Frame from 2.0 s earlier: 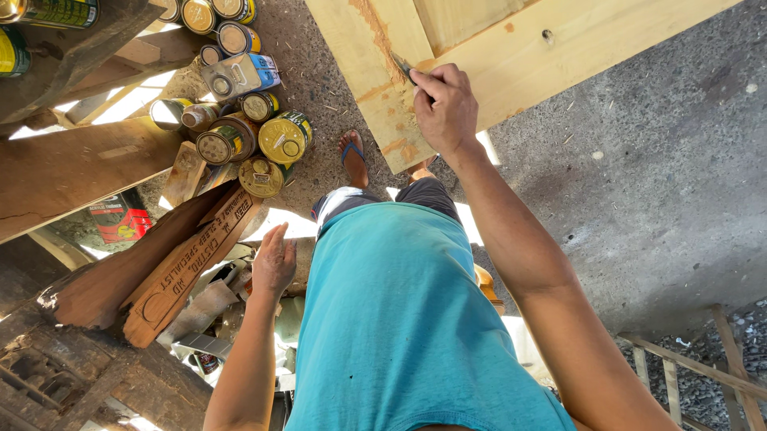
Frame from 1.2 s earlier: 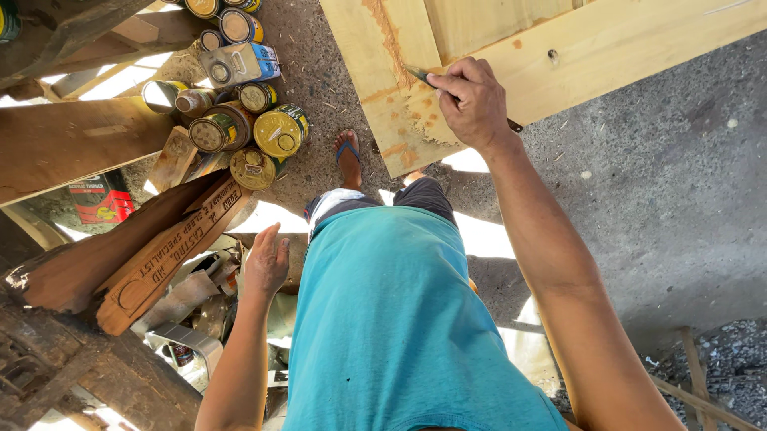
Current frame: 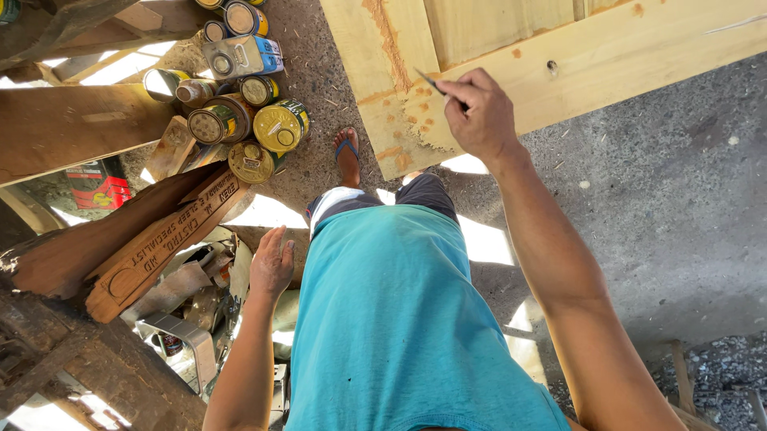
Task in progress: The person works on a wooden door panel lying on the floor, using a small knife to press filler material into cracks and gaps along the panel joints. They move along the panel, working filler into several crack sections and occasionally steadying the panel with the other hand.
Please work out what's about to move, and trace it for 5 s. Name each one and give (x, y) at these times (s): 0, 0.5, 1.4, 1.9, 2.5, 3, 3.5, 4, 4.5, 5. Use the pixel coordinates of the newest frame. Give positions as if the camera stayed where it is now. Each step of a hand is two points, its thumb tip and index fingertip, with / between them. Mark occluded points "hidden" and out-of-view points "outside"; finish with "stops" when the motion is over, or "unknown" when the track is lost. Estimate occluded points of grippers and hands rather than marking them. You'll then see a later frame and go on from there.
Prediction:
small dark-handled knife: (455, 101) (454, 127) (574, 257) (615, 153) (607, 128) (615, 128) (622, 144) (597, 135) (452, 59) (448, 27)
left hand: (295, 233)/(286, 215) (291, 231)/(285, 215) (339, 216)/(332, 204) (378, 251)/(367, 257) (385, 271)/(373, 265) (385, 264)/(374, 257) (391, 262)/(380, 254) (374, 252)/(366, 244) (346, 87)/(343, 68) (347, 57)/(357, 19)
right hand: (447, 94)/(438, 84) (437, 121)/(427, 111) (556, 240)/(562, 245) (608, 147)/(620, 126) (594, 119)/(621, 84) (601, 118)/(628, 86) (608, 132)/(620, 107) (582, 133)/(588, 114) (440, 52)/(440, 27) outside

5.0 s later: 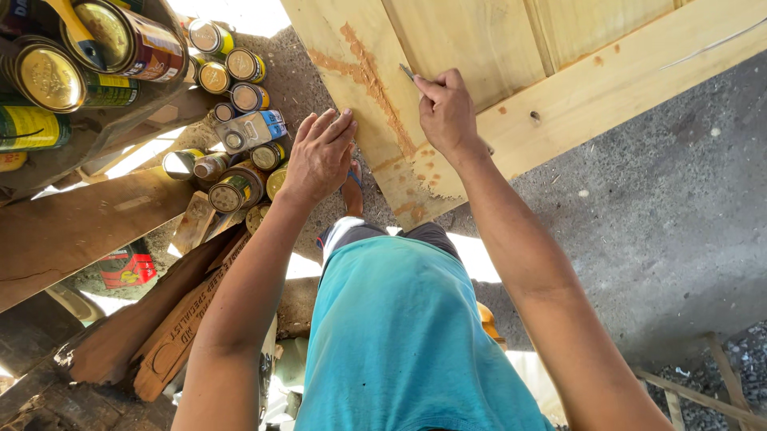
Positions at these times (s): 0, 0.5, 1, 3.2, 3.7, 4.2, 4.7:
small dark-handled knife: (441, 102) (447, 103) (455, 100) (581, 138) (637, 150) (700, 122) outside
left hand: (362, 139)/(366, 109) (359, 143)/(365, 112) (357, 142)/(365, 114) outside outside (539, 175)/(536, 160) (672, 51)/(672, 27)
right hand: (414, 77)/(407, 62) (421, 85)/(412, 71) (421, 87)/(416, 78) (588, 139)/(585, 126) (640, 155)/(638, 141) (699, 112)/(703, 93) outside

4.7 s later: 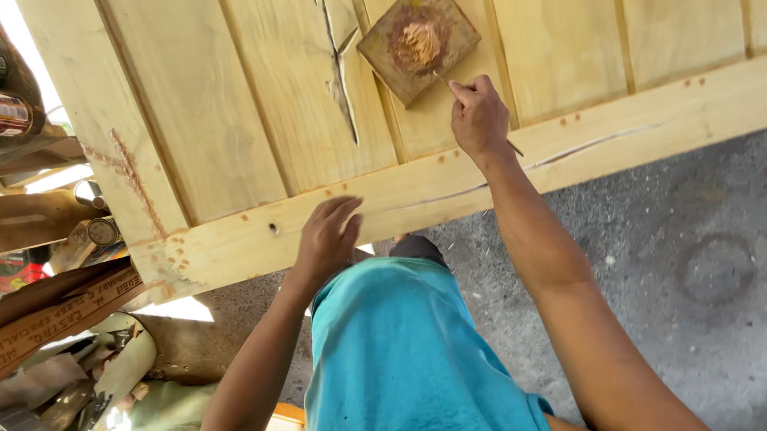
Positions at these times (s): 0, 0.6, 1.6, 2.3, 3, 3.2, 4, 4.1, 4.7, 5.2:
small dark-handled knife: (471, 107) (471, 83) (321, 225) (261, 181) (317, 229) (321, 235) (304, 236) (301, 236) (299, 225) (296, 245)
left hand: (359, 213)/(359, 194) (423, 129)/(415, 87) (254, 260)/(246, 235) (263, 255)/(251, 230) (258, 261)/(249, 234) stops
right hand: (452, 93)/(446, 78) (441, 67)/(430, 53) (294, 224)/(284, 215) (265, 200)/(268, 206) (301, 224)/(292, 219) (302, 227)/(294, 218) (286, 228)/(278, 218) (284, 226)/(276, 216) (281, 219)/(273, 209) (280, 236)/(271, 228)

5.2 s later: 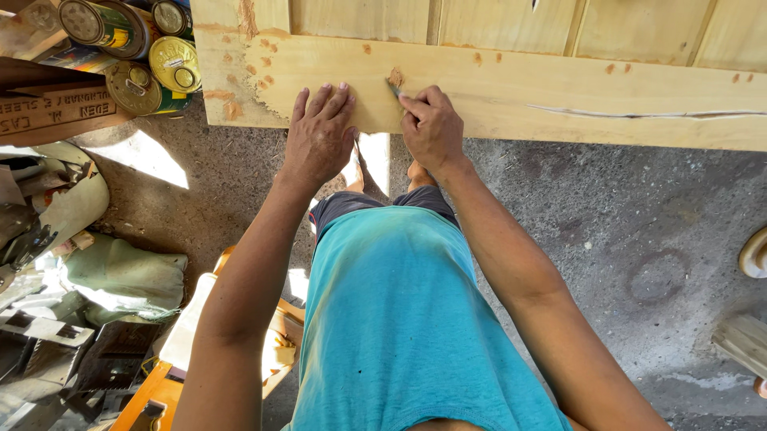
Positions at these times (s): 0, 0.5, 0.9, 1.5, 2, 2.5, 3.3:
small dark-handled knife: (415, 116) (425, 100) (446, 102) (462, 113) (465, 91) (456, 98) (627, 124)
left hand: (360, 125)/(358, 86) (360, 126)/(358, 85) (361, 125)/(357, 85) (360, 126)/(356, 87) (360, 124)/(356, 86) (360, 121)/(357, 81) (327, 235)/(316, 225)
right hand: (402, 100)/(393, 86) (412, 89)/(406, 73) (417, 92)/(405, 84) (434, 96)/(425, 90) (434, 89)/(421, 87) (421, 95)/(409, 90) (627, 111)/(637, 93)

